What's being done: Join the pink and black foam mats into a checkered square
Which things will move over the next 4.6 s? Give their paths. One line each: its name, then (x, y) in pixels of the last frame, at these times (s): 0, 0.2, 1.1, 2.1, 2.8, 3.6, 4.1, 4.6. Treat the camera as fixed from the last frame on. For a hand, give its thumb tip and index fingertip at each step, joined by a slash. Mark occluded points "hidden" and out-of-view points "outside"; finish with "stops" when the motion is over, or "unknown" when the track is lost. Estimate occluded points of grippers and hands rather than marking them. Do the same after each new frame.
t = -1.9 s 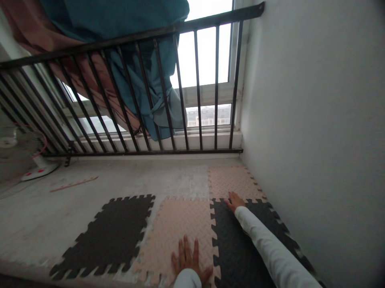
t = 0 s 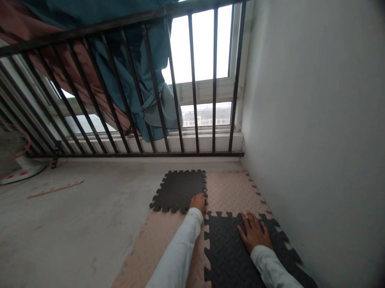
left hand: (202, 203)/(206, 198) (204, 204)/(207, 202) (210, 213)/(206, 201) (175, 211)/(167, 205) (170, 215)/(160, 207) (168, 217)/(164, 206) stops
right hand: (238, 226)/(242, 214) (238, 227)/(241, 214) (239, 227)/(242, 215) (239, 227)/(242, 214) (240, 228)/(242, 215) (213, 209)/(214, 200) (200, 194)/(202, 193) (201, 186)/(203, 182)

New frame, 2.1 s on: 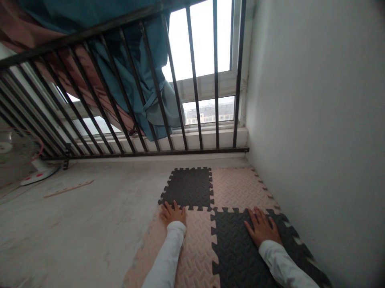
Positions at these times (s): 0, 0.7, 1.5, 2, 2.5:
left hand: (182, 208)/(174, 202) (177, 211)/(167, 204) stops
right hand: (246, 222)/(249, 209) (247, 223)/(250, 210) (220, 205)/(220, 196) (206, 190)/(208, 189) (206, 182)/(209, 179)

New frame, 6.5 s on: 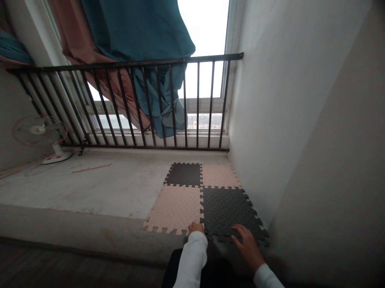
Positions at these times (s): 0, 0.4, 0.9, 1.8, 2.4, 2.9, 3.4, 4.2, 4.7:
pink foam mat: (176, 207) (176, 212) (175, 211) (176, 211) (175, 208) (153, 180) (127, 147) (183, 175) (183, 177)
left hand: (201, 233)/(201, 227) (199, 227)/(200, 228) (200, 237)/(199, 224) (200, 233)/(199, 226) (189, 214)/(193, 213) unknown
right hand: (234, 235)/(230, 228) (234, 208)/(237, 203) stops

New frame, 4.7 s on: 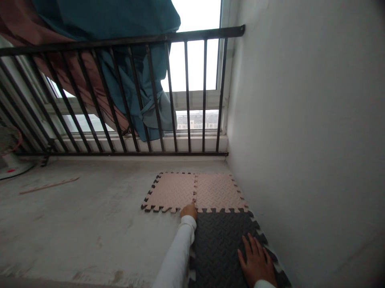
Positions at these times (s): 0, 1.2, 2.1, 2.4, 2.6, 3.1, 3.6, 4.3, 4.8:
black foam mat: hidden hidden hidden hidden hidden (169, 182) (140, 169) (95, 245) (98, 246)
pink foam mat: (172, 190) (171, 191) (171, 190) (171, 190) (172, 190) (170, 178) (140, 157) (94, 242) (96, 243)
left hand: (193, 206)/(194, 206) (190, 210)/(185, 203) (183, 212)/(181, 206) (184, 211)/(182, 206) (184, 210)/(183, 204) (178, 182)/(178, 180) (116, 164)/(113, 165) outside outside

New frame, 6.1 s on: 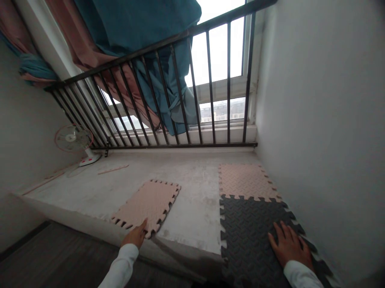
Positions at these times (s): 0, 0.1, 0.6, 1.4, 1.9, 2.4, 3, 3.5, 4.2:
black foam mat: (147, 207) (146, 206) (141, 202) (145, 200) (145, 200) (145, 200) (145, 200) hidden hidden
pink foam mat: (147, 205) (145, 203) (141, 200) (144, 198) (144, 198) (144, 198) (144, 198) hidden hidden
pink foam mat: (247, 182) (247, 182) (247, 182) (244, 181) (246, 178) (247, 174) (225, 179) (186, 189) (135, 203)
left hand: (141, 232)/(146, 219) (141, 228)/(145, 217) (143, 217)/(145, 214) (233, 195)/(225, 190) (225, 186)/(227, 185) (232, 180)/(233, 176) (203, 176)/(201, 173) unknown

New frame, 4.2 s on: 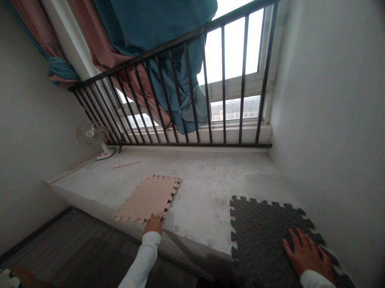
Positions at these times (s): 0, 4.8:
right hand: (287, 243)/(288, 231) (154, 230)/(157, 223)

